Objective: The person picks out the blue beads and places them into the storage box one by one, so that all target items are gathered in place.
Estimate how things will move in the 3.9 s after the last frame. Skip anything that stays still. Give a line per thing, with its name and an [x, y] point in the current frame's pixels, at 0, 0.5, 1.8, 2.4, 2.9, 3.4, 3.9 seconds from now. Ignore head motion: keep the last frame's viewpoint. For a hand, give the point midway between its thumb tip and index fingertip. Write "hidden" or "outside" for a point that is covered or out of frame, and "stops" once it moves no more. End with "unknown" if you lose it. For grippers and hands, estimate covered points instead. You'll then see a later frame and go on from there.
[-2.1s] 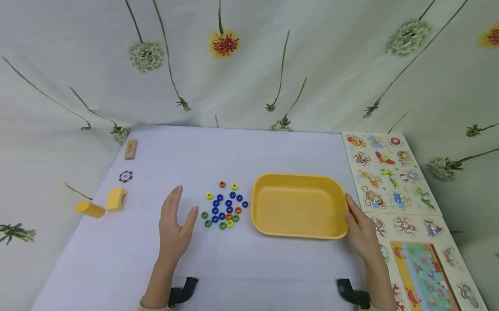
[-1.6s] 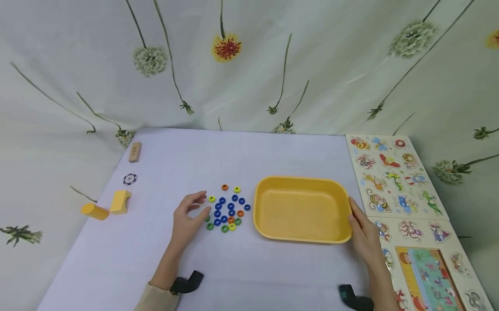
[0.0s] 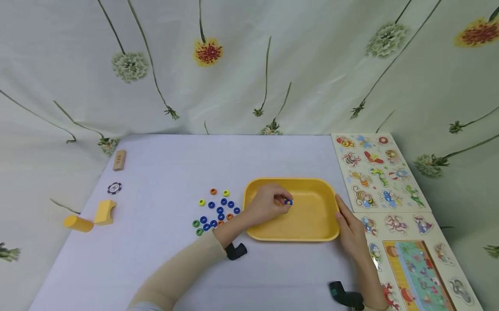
blue bead: [288, 203] [298, 205] stops
blue bead: [211, 205] [211, 205] [211, 205] [212, 204] [252, 191] [293, 204] [296, 206]
left hand: [280, 204] [290, 206] [201, 198] [205, 202] [246, 191] [284, 205] [274, 200]

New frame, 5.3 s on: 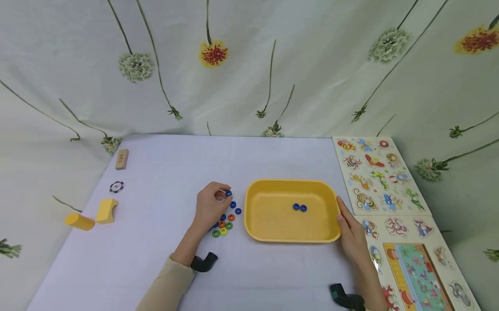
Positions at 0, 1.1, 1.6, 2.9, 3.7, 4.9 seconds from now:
blue bead: [228, 194] [294, 210] stops
blue bead: [220, 210] [220, 210] [220, 210] [231, 198] [290, 205] [292, 209]
left hand: [223, 193] [285, 204] [218, 200] [224, 200] [280, 206] [224, 198]

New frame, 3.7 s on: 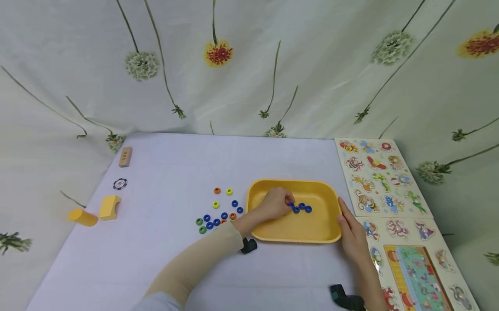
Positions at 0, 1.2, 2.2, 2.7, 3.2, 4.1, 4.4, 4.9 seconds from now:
blue bead: [235, 203] [235, 203] [247, 187] [284, 199] [290, 206] stops
left hand: [281, 205] [226, 197] [240, 188] [275, 199] [279, 205] [202, 200] [190, 207] [198, 215]

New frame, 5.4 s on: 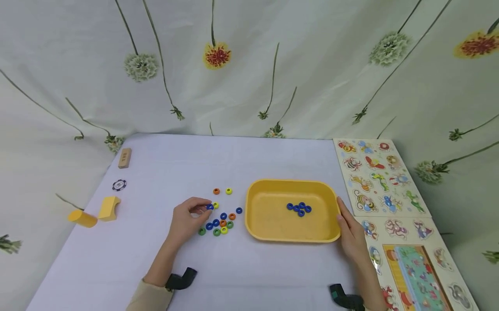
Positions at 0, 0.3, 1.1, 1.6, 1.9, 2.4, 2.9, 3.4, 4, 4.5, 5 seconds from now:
blue bead: [210, 206] [249, 197] [288, 207] stops
blue bead: [209, 226] [209, 226] [209, 226] [209, 226] [209, 226] [209, 226] [209, 226] [209, 218] [278, 198] [291, 203] [290, 205]
left hand: [203, 206] [242, 199] [279, 207] [282, 205] [248, 208] [194, 210] [202, 223] [203, 218] [269, 200] [279, 202] [282, 207]

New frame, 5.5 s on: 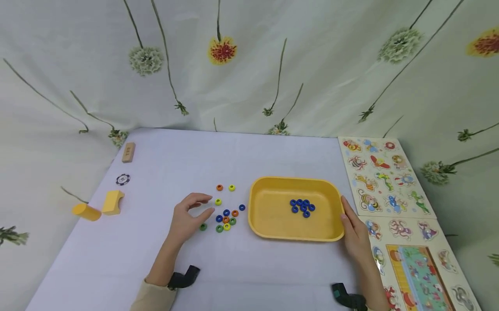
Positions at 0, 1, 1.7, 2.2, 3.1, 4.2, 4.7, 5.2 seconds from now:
blue bead: [219, 219] [219, 218] [272, 195] [287, 201] [292, 209] stops
blue bead: [226, 213] [226, 213] [226, 213] [226, 213] [226, 213] [226, 213] [226, 205] [276, 197]
left hand: [205, 203] [211, 217] [262, 197] [278, 201] [268, 208] [218, 208] [219, 205] [267, 198]

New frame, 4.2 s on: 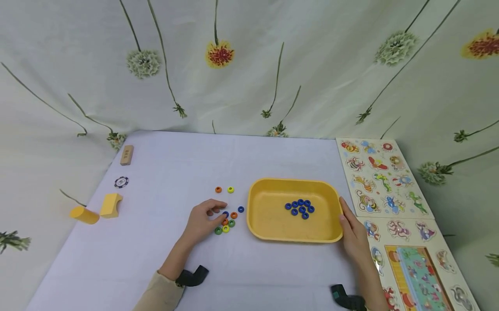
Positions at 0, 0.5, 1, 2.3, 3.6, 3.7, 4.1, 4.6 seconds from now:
blue bead: [225, 213] [225, 207] [275, 199] [290, 205] stops
blue bead: [241, 209] [241, 209] hidden hidden [241, 208] [239, 204] [260, 191] [285, 203]
left hand: [217, 210] [218, 207] [266, 199] [254, 197] [232, 207] [232, 204] [252, 193] [275, 204]

